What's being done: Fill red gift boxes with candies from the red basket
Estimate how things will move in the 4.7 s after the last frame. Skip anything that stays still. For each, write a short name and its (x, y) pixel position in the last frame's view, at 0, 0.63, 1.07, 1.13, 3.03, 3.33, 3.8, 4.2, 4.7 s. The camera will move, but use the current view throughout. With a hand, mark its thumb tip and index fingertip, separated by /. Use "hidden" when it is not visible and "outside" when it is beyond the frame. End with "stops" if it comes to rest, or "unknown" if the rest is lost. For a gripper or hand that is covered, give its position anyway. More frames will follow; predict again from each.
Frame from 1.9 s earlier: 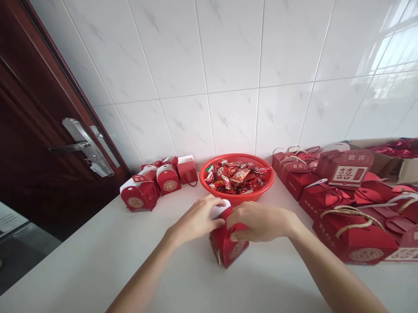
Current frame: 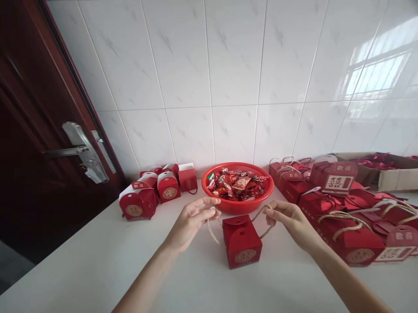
red gift box with beige rope handles: (242, 242) (258, 238) (271, 251) (273, 258) outside stops
red gift box with red rope handles: (138, 203) (138, 203) (138, 203) (138, 203) (138, 203) (138, 203) (138, 203) (140, 202) (170, 214)
left hand: (216, 210)/(220, 204) (258, 209)/(270, 202) (285, 230)/(292, 210) (291, 233)/(296, 212) (260, 266)/(264, 276) (261, 270)/(266, 278) (212, 211)/(217, 214) (136, 188)/(135, 192) unknown
right hand: (265, 209)/(267, 219) (259, 216)/(260, 215) (269, 231)/(269, 225) (270, 230)/(272, 225) outside outside (266, 275)/(259, 283) (254, 278)/(249, 291) (252, 268)/(247, 279)

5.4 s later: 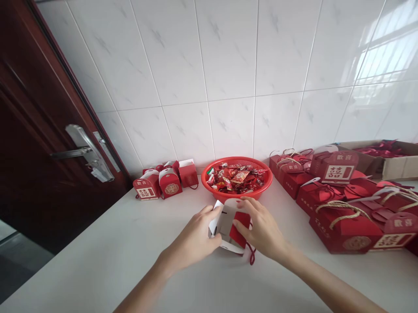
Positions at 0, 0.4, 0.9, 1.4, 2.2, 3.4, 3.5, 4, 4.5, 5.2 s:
left hand: (216, 233)/(226, 209) (228, 238)/(227, 206) (228, 237)/(219, 204) (238, 177)/(235, 178) (230, 170)/(234, 167) (236, 170)/(241, 166) (235, 172)/(242, 167) (232, 181)/(234, 180) (234, 172)/(237, 166) (239, 167)/(239, 165)
right hand: (237, 219)/(235, 210) (231, 233)/(233, 212) (251, 219)/(247, 210) (251, 199)/(249, 199) (247, 162)/(250, 164) (245, 161)/(245, 162) (243, 162)/(245, 163) (252, 160)/(254, 161) (252, 158)/(253, 161) (243, 163)/(246, 166)

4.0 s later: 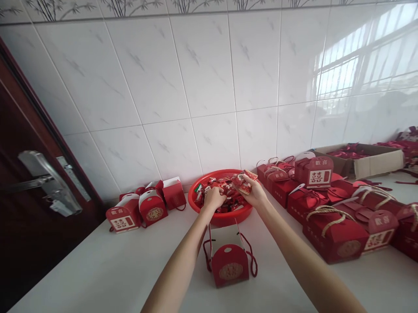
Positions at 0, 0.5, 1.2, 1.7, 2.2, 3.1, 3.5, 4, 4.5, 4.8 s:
small dark red wrapped candy: hidden hidden hidden hidden hidden hidden hidden (218, 188) (219, 209) (224, 230)
left hand: (223, 198)/(224, 197) (224, 188)/(226, 182) (228, 183)/(228, 180) (227, 197)/(232, 191) (222, 185)/(224, 178) (228, 189)/(232, 192) (223, 179)/(225, 178) (217, 188)/(216, 183) (219, 205)/(218, 200) (224, 224)/(224, 222)
right hand: (240, 174)/(243, 174) (240, 172)/(242, 175) (232, 178)/(235, 180) (237, 176)/(241, 179) (233, 181)/(236, 182) (236, 177)/(241, 179) (235, 180)/(237, 182) (233, 187)/(233, 180) (239, 190)/(240, 185) (234, 195)/(231, 185)

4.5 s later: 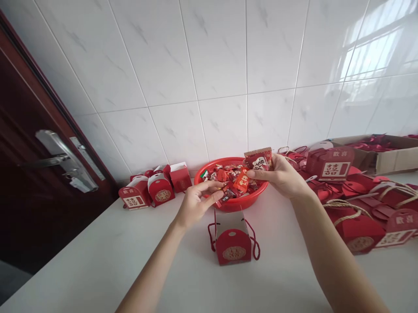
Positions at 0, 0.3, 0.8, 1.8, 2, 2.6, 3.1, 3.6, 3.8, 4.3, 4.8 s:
bunch of red wrapped candies: (253, 169) (247, 173) (231, 195) (219, 193) (220, 193) (220, 192) (216, 196) (221, 195) (222, 196) (221, 210) (235, 216)
small dark red wrapped candy: (224, 196) (228, 216) hidden hidden hidden hidden hidden hidden hidden hidden hidden
left hand: (224, 192)/(223, 187) (228, 211)/(228, 208) (223, 223)/(224, 224) (224, 237)/(226, 221) (222, 237)/(230, 219) (223, 236)/(230, 220) (222, 235)/(224, 222) (222, 235)/(232, 205) (223, 237)/(234, 208) (223, 238)/(227, 220) (220, 238)/(235, 213)
right hand: (247, 178)/(248, 172) (241, 183)/(238, 173) (226, 208)/(222, 198) (212, 205)/(214, 198) (207, 205)/(212, 191) (219, 189)/(220, 190) (218, 198)/(217, 197) (222, 196)/(223, 192) (225, 198)/(228, 193) (226, 206)/(234, 201) (234, 211)/(238, 213)

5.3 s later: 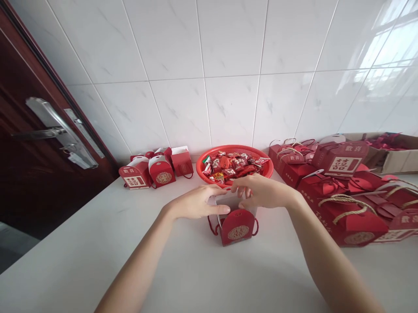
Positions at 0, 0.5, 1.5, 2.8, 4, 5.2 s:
red gift box with red rope handles: (235, 221) (234, 220) (236, 222) (235, 222) (243, 217) (243, 217)
left hand: (231, 211)/(234, 190) (219, 197)/(230, 194) (238, 207)/(227, 212) (235, 193)/(235, 182) (244, 210)/(239, 189) (238, 213)/(236, 211)
right hand: (241, 205)/(232, 197) (244, 221)/(232, 198) (242, 213)/(248, 205) (233, 192)/(239, 197) (241, 195)/(246, 196) (237, 198)/(246, 196)

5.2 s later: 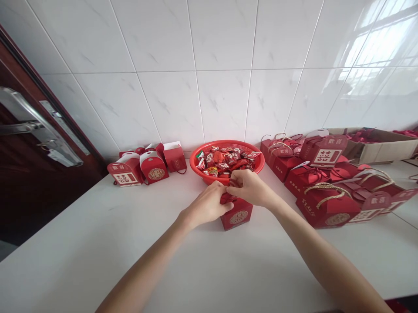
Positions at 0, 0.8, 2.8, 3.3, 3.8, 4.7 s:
red gift box with red rope handles: (236, 209) (236, 208) (411, 220) (414, 226) hidden hidden
left hand: (231, 204)/(230, 202) (234, 204)/(234, 194) unknown
right hand: (230, 190)/(239, 188) (237, 187)/(245, 187) outside unknown

